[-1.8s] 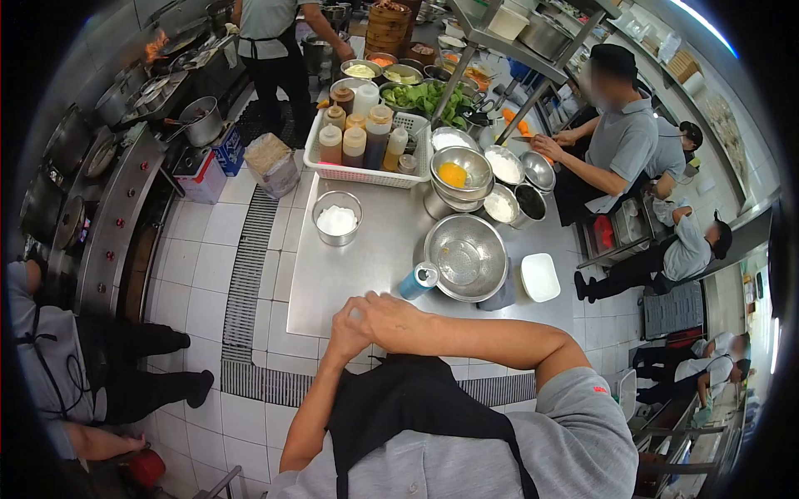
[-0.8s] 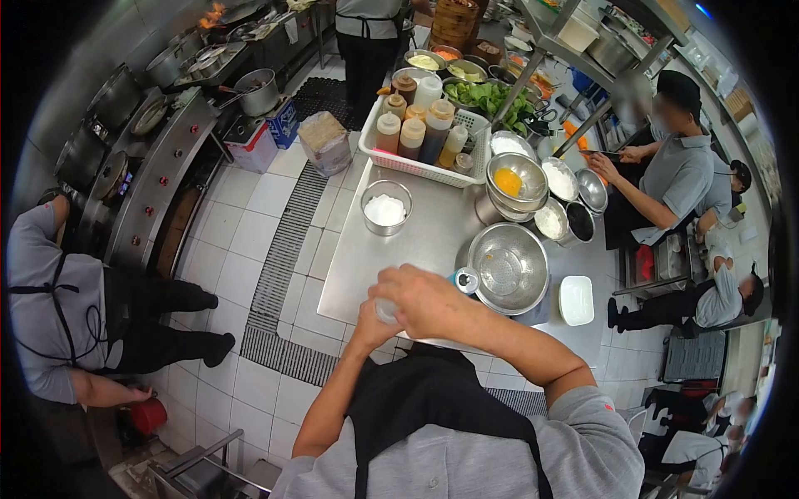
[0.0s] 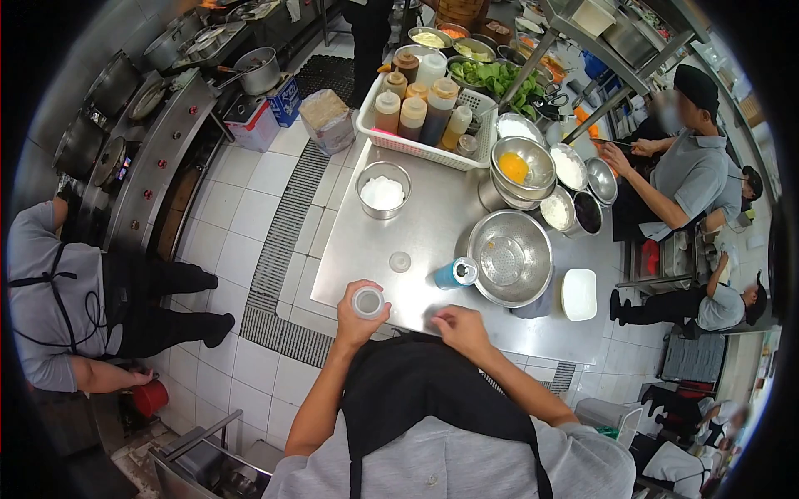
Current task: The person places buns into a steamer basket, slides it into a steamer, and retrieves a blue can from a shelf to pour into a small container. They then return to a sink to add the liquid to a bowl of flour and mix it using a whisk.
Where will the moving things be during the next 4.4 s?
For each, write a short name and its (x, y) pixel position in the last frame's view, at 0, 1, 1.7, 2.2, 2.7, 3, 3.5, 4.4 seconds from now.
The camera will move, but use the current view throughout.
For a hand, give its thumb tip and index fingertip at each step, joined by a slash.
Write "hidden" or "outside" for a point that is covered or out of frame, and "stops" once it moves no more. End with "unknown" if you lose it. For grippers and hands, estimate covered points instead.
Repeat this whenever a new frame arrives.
blue drink can: (454, 273) (428, 276) (421, 266) (423, 256) stops
small clear plastic container: (367, 302) (384, 292) stops
left hand: (389, 306)/(373, 285) (404, 301)/(383, 276) stops
right hand: (433, 325)/(438, 304) (432, 291)/(435, 256) (442, 274)/(420, 246) (445, 266)/(418, 241) (445, 258)/(416, 237) (442, 254)/(416, 237) (446, 258)/(413, 238) (442, 258)/(411, 242)

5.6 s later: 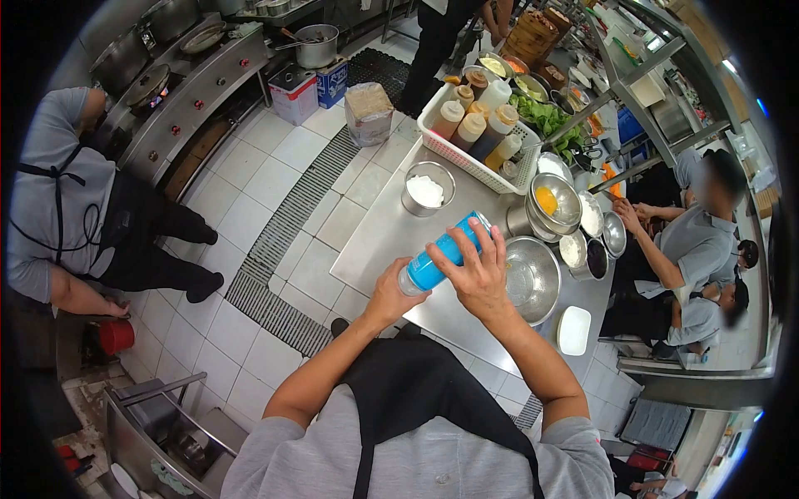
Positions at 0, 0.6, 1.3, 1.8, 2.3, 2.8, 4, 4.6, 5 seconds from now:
blue drink can: (447, 252) (440, 257) (449, 261) (456, 301) (545, 419) (587, 498) hidden hidden hidden
small clear plastic container: (409, 283) (407, 284) (404, 288) (398, 281) (386, 269) (375, 257) (412, 293) stops
left hand: (428, 291)/(413, 261) (426, 293)/(416, 260) (424, 296)/(414, 265) (414, 295)/(407, 271) (394, 266)/(386, 246) (401, 268)/(389, 258) (421, 302)/(410, 271) stops
right hand: (453, 260)/(433, 249) (429, 271)/(417, 268) (445, 267)/(431, 262) (440, 317)/(477, 293) (542, 418)/(543, 419) (569, 475)/(568, 481) (430, 300)/(410, 274) (411, 298)/(419, 261) (424, 299)/(417, 267)

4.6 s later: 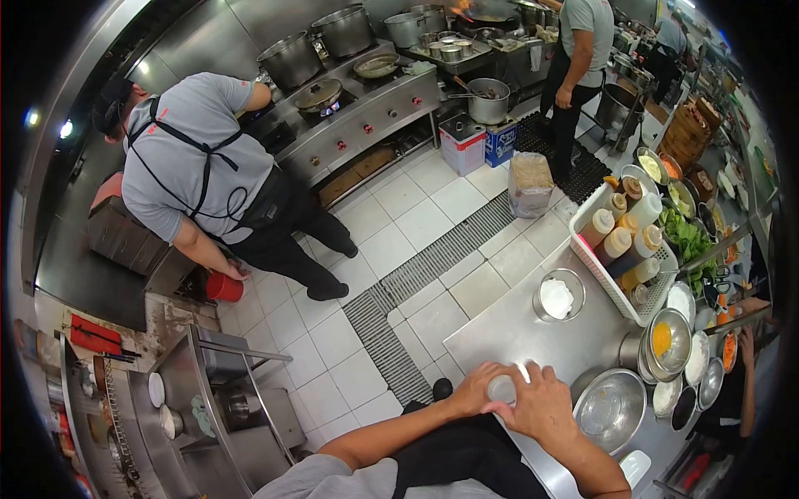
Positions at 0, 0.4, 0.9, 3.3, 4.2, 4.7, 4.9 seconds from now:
left hand: (504, 404)/(512, 372) (506, 403)/(511, 372) (501, 403)/(508, 373) (337, 461)/(333, 454) (311, 410)/(308, 407) (327, 329)/(326, 328) (338, 281)/(337, 282)
right hand: (494, 403)/(517, 373) (504, 407)/(513, 378) (494, 405)/(504, 379) (521, 287)/(515, 264) (389, 291)/(396, 289) (423, 187)/(421, 186) (459, 193)/(455, 189)

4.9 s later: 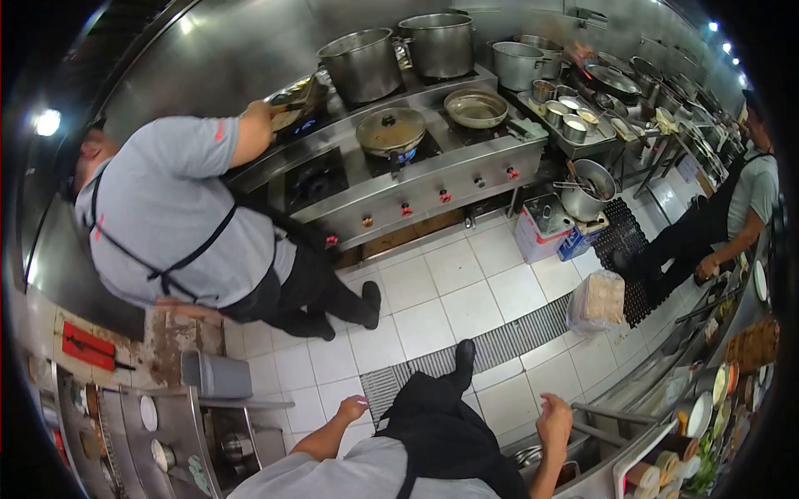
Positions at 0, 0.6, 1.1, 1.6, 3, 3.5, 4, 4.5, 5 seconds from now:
metal wire whisk: hidden hidden hidden (587, 205) (387, 448) outside (219, 495) (191, 477) (182, 461)
left hand: (369, 407)/(366, 403) (494, 234)/(494, 228) (484, 353)/(475, 356) (544, 316)/(532, 321) (473, 448)/(463, 449) outside outside outside outside
right hand: (547, 407)/(544, 398) (616, 245)/(611, 240) (577, 196)/(581, 198) (597, 200)/(599, 198) (484, 417)/(474, 419) outside/(293, 491) (231, 498)/(232, 492) (198, 479)/(193, 469) (185, 462)/(181, 456)

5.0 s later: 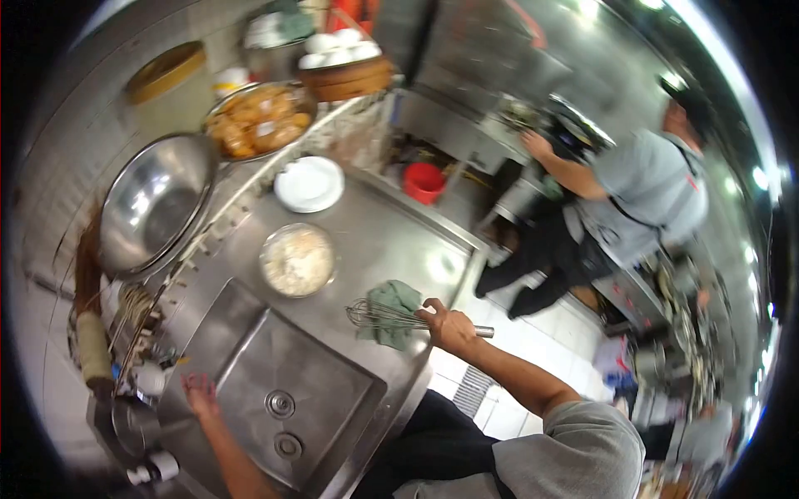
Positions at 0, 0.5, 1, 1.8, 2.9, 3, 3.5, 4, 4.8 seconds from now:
metal wire whisk: (406, 321) (386, 399) (354, 414) (386, 340) (394, 299) (373, 299) (233, 399) (172, 410) (184, 407)
metal bowl of flour: (298, 259) (298, 259) (298, 259) (298, 259) (287, 353) (286, 384) (286, 496) outside outside
left hand: (189, 376)/(184, 373) (188, 382)/(188, 374) (186, 398)/(182, 385) (249, 321)/(246, 315) (274, 395)/(261, 388) (276, 428)/(260, 420) outside outside outside
right hand: (436, 332)/(422, 317) (406, 422)/(411, 408) (373, 442)/(379, 424) (396, 365)/(403, 360) (393, 322)/(399, 316) (374, 322)/(382, 311) (223, 400)/(229, 403) (178, 399)/(178, 404) (195, 410)/(192, 405)

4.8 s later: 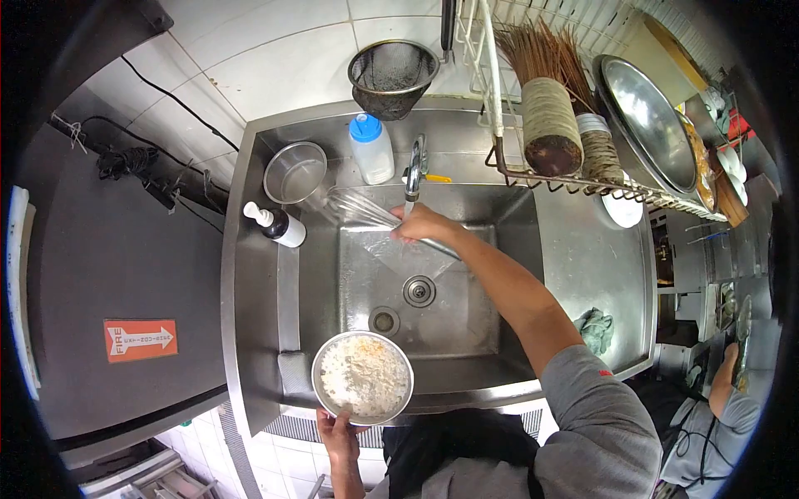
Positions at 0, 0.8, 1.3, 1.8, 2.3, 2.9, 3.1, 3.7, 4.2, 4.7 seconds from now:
metal wire whisk: (385, 218) (407, 216) (424, 203) (430, 206) (433, 244) (432, 237) (436, 236) (422, 239) (426, 247) (426, 232)
metal bowl of flour: (362, 377) (355, 375) (353, 369) (356, 336) (384, 257) (393, 241) (394, 244) (387, 253) (381, 261) (387, 233)
left hand: (347, 411)/(335, 402) (342, 407)/(333, 405) (341, 402)/(332, 402) (346, 367)/(338, 366) (372, 286)/(365, 289) (377, 268)/(370, 270) (377, 270)/(370, 271) (373, 281)/(366, 283) (369, 284)/(362, 289) (378, 256)/(371, 259)
right hand: (395, 232)/(393, 224) (435, 221)/(425, 211) (450, 216)/(442, 201) (455, 232)/(452, 209) (455, 255)/(449, 234) (441, 246)/(436, 230) (442, 247)/(439, 231) (434, 251)/(422, 239) (439, 257)/(423, 246) (439, 233)/(426, 217)

